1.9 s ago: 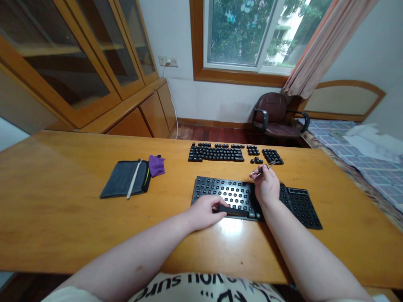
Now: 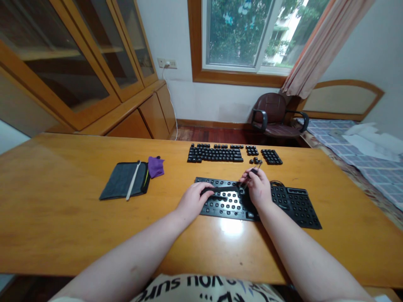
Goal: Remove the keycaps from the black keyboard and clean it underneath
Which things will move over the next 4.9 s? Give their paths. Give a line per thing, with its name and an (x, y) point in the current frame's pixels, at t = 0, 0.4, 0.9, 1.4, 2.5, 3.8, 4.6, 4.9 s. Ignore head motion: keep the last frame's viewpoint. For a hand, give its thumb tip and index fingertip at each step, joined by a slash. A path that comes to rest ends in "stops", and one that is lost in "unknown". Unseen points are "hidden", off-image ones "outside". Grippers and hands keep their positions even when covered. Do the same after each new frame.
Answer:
black keyboard base: (253, 201) (253, 201) (253, 201) (253, 201) (253, 201) (253, 201) (250, 201) (242, 200)
wire keycap puller: (253, 173) (238, 188) (244, 180) (244, 181) (221, 164) (215, 161) (255, 185) (245, 194)
black spacebar keycap: (222, 189) (219, 188) (226, 173) (225, 174) (212, 164) (208, 161) (215, 162) (215, 162)
left hand: (211, 191)/(214, 188) (212, 191)/(212, 186) (216, 204)/(215, 191) (217, 204)/(216, 190) (199, 179)/(203, 179) (200, 180)/(203, 180) (216, 217)/(220, 189) (216, 219)/(218, 190)
right hand: (249, 172)/(248, 172) (228, 192)/(224, 185) (235, 180)/(234, 174) (234, 181)/(234, 175) (218, 165)/(220, 166) (213, 161)/(213, 162) (252, 185)/(249, 187) (241, 196)/(240, 200)

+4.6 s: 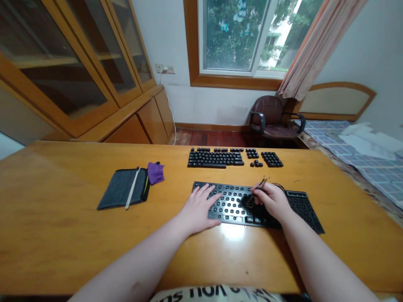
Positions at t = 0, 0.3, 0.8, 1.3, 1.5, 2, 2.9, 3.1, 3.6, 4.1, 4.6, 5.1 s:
black keyboard base: (253, 206) (245, 205) stops
wire keycap puller: (258, 189) (248, 199) (241, 202) (249, 217) (251, 216) (245, 210) (250, 203) (249, 204) (246, 206) (251, 207) (248, 220) (249, 203)
small black keycap: (249, 220) (249, 220) (249, 220) (249, 220) (249, 220) (236, 217) (230, 208) (228, 207) (226, 210) (228, 209) (229, 213) (236, 199)
left hand: (219, 223)/(222, 194) (219, 225)/(220, 195) (225, 228)/(228, 198) (226, 226)/(228, 198) (228, 225)/(229, 198) (233, 224)/(233, 199) (230, 214)/(231, 205) (229, 211)/(231, 204) (231, 216)/(234, 208) (230, 215)/(233, 208) (229, 215)/(229, 210) (228, 209)/(226, 202)
right hand: (255, 189)/(252, 191) (244, 201)/(243, 205) (236, 207)/(237, 212) (246, 229)/(241, 228) (245, 228)/(241, 224) (238, 218)/(237, 219) (236, 209)/(233, 206) (233, 209)/(232, 207) (232, 211)/(230, 210) (234, 214)/(232, 212) (237, 226)/(233, 222) (244, 202)/(235, 203)

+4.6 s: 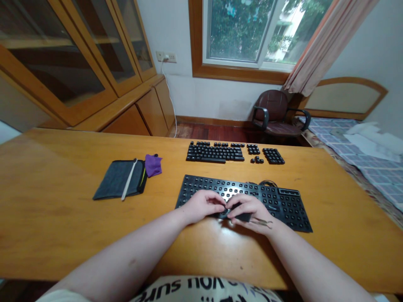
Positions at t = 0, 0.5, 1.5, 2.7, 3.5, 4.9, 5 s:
black keyboard base: (242, 201) (242, 201) (242, 201) (242, 201) (236, 203) (224, 201) (224, 201)
wire keycap puller: (245, 217) (247, 200) (235, 161) (232, 159) (257, 178) (224, 198) (224, 200)
small black keycap: (226, 209) (234, 196) hidden (228, 162) stops
left hand: (225, 211)/(226, 206) (225, 205)/(223, 198) (222, 208)/(225, 197) (222, 208)/(227, 198) (219, 219)/(227, 197) (224, 229)/(223, 200) (224, 229)/(224, 199)
right hand: (233, 223)/(229, 219) (241, 199)/(232, 199) (232, 162)/(232, 162) (229, 161)/(229, 162) (257, 169)/(249, 178) (219, 203)/(223, 204) (218, 206)/(219, 204)

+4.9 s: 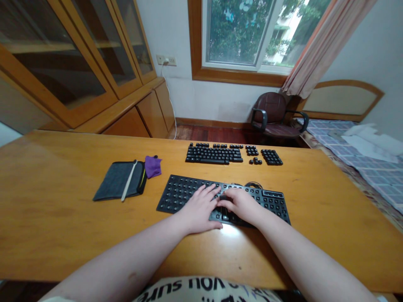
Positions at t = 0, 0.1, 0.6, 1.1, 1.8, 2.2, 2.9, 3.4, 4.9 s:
wire keycap puller: (223, 199) (223, 201) (233, 216) (229, 206) (230, 213) (242, 190) (234, 196) stops
small black keycap: (225, 217) (225, 217) (225, 217) (223, 215) (223, 217) (224, 205) (215, 199) stops
left hand: (223, 229)/(222, 201) (223, 229)/(223, 199) (221, 230)/(226, 196) (221, 229)/(226, 195) (221, 229)/(226, 196) (221, 229)/(226, 195) (219, 203)/(219, 196) stops
right hand: (218, 204)/(222, 204) (217, 206)/(218, 205) (229, 230)/(225, 224) (224, 215)/(227, 215) (226, 221)/(225, 222) (238, 194)/(233, 200) (224, 199)/(222, 198) stops

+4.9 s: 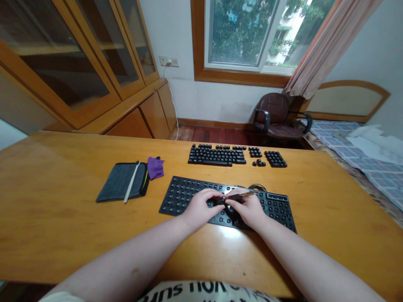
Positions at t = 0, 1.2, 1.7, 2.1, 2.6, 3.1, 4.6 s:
wire keycap puller: (237, 197) (237, 212) (248, 189) (224, 198) (239, 165) (239, 164) (258, 151)
small black keycap: (219, 201) (229, 211) (224, 201) (220, 193) (229, 176) (234, 165) (234, 166)
left hand: (223, 206)/(225, 197) (217, 194)/(215, 187) (218, 197)/(217, 188) (219, 199)/(215, 189) (218, 197)/(215, 187) (219, 197)/(216, 188) (230, 226)/(232, 198)
right hand: (226, 200)/(224, 199) (230, 207)/(227, 208) (244, 190)/(240, 190) (222, 198)/(215, 195) (237, 166)/(237, 164) (236, 167)/(237, 167) (255, 153)/(247, 154)

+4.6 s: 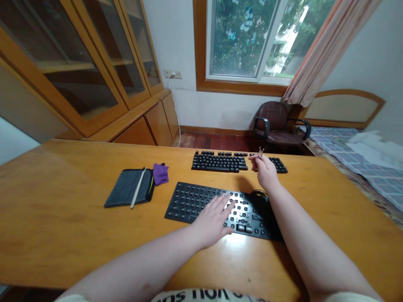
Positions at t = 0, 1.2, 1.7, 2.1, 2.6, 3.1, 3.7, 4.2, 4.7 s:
wire keycap puller: (259, 157) (233, 209) (239, 227) (241, 227) (239, 226) (240, 222) (254, 202) (245, 207) (245, 211)
small black keycap: (240, 228) (240, 228) (240, 228) (240, 228) (230, 231) (230, 229) (232, 213) (225, 213) (225, 212)
left hand: (234, 231)/(236, 203) (235, 245)/(233, 201) (234, 243)/(233, 202) unknown
right hand: (257, 159)/(248, 160) (230, 214)/(230, 220) (235, 237)/(232, 238) (237, 238)/(231, 236) (234, 233)/(231, 231) (235, 229)/(231, 230) (248, 205)/(240, 207) (240, 209)/(235, 210) (238, 212)/(231, 214)

